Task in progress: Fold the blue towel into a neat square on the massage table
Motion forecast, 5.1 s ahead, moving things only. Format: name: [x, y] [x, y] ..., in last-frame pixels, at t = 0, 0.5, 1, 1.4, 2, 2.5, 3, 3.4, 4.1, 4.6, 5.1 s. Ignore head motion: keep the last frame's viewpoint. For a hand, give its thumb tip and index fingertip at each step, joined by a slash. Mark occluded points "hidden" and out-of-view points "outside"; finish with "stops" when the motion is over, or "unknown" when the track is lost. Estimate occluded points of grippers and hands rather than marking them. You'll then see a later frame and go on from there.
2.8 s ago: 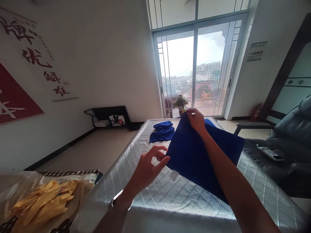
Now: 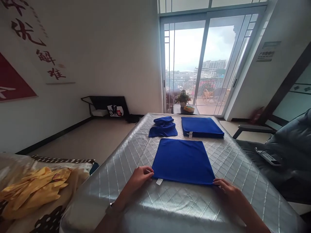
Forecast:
left hand: [157, 172]/[155, 174] [155, 174]/[154, 176] [162, 169]/[164, 170] [194, 174]/[192, 162] [164, 173]/[159, 161] [198, 163]/[192, 154] [170, 155]/[163, 148] [167, 157]/[161, 149] [198, 148]/[194, 143] [169, 143]/[164, 139] [169, 144]/[164, 139]
right hand: [218, 185]/[213, 185] [210, 180]/[209, 185] [199, 174]/[202, 164] [202, 174]/[203, 164] [198, 161]/[200, 154] [198, 161]/[201, 154] [198, 161]/[201, 154] [195, 147]/[198, 142] [197, 148]/[198, 143] [196, 147]/[198, 142] [199, 147]/[200, 142]

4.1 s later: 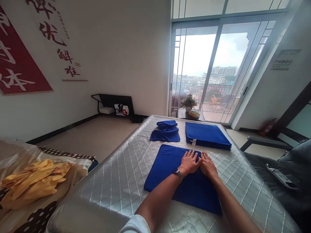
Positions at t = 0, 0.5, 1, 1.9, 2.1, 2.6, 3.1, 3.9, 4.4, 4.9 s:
left hand: [202, 159]/[197, 153] [170, 150]/[165, 145] [170, 151]/[165, 145] [170, 151]/[165, 145] [170, 151]/[165, 145] [170, 151]/[165, 145] [184, 150]/[178, 144] [172, 151]/[167, 144] [193, 155]/[188, 148] [175, 158]/[170, 151]
right hand: [200, 159]/[202, 153] [199, 158]/[202, 152] [202, 158]/[204, 152] [207, 152]/[206, 152] [207, 152]/[206, 151] [201, 155]/[201, 150] [199, 157]/[201, 151] [200, 157]/[202, 151] [201, 163]/[203, 156] [200, 162]/[203, 156]

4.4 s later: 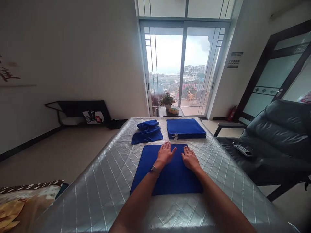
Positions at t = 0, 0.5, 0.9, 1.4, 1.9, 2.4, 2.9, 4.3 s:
left hand: [175, 148]/[170, 143] [159, 155]/[153, 150] [153, 156]/[147, 150] [188, 170]/[184, 159] [151, 179]/[147, 166] [155, 177]/[150, 165] [183, 186]/[180, 170] [187, 166]/[183, 156]
right hand: [183, 154]/[184, 147] [182, 153]/[184, 147] [184, 158]/[184, 150] [187, 170]/[186, 161] [185, 169]/[186, 160] [186, 183]/[189, 171] [187, 183]/[189, 171] [185, 165]/[186, 157]

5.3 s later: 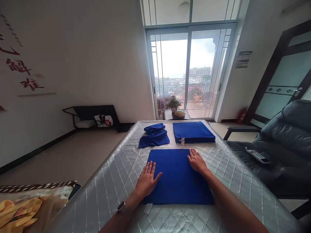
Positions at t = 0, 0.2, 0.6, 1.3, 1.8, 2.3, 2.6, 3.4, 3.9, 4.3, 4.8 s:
left hand: [160, 173]/[154, 163] [169, 165]/[159, 157] [191, 157]/[188, 151] [162, 154]/[155, 149] [194, 158]/[190, 152] [164, 157]/[158, 151] [161, 157]/[154, 151] [184, 156]/[179, 150] [171, 153]/[166, 148] [163, 152]/[158, 147] [171, 152]/[166, 147]
right hand: [187, 155]/[190, 149] [188, 155]/[190, 149] [189, 157]/[190, 150] [189, 158]/[190, 151] [190, 163]/[190, 154] [189, 160]/[191, 153] [188, 157]/[190, 151] [188, 155]/[189, 149] [188, 154]/[189, 148] [188, 155]/[190, 149] [188, 159]/[190, 153]

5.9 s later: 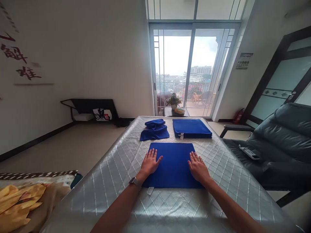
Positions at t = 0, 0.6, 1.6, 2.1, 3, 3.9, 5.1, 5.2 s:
left hand: [162, 157]/[156, 150] [198, 171]/[195, 159] [161, 172]/[156, 161] [189, 182]/[187, 167] [155, 182]/[151, 167] [180, 171]/[176, 160] [189, 160]/[184, 152] [196, 159]/[191, 151]
right hand: [189, 161]/[190, 153] [191, 170]/[191, 160] [193, 181]/[195, 170] [193, 181]/[195, 171] [190, 168]/[192, 160] [190, 168]/[192, 159] [189, 158]/[190, 151] [190, 160]/[190, 152]

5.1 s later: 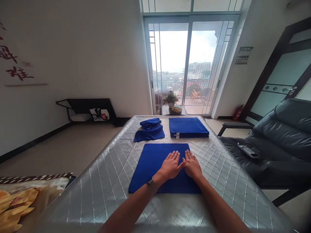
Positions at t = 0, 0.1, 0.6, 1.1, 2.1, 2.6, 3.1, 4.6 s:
left hand: [184, 162]/[179, 153] [190, 160]/[187, 152] [154, 156]/[148, 150] [153, 156]/[147, 150] [186, 151]/[183, 145] [153, 147]/[148, 143] [157, 144]/[151, 142] [154, 152]/[149, 146]
right hand: [184, 159]/[186, 152] [185, 161]/[185, 152] [184, 159]/[186, 151] [181, 149]/[183, 143] [182, 150]/[183, 144] [182, 149]/[184, 143] [182, 156]/[184, 149] [181, 149]/[184, 143]

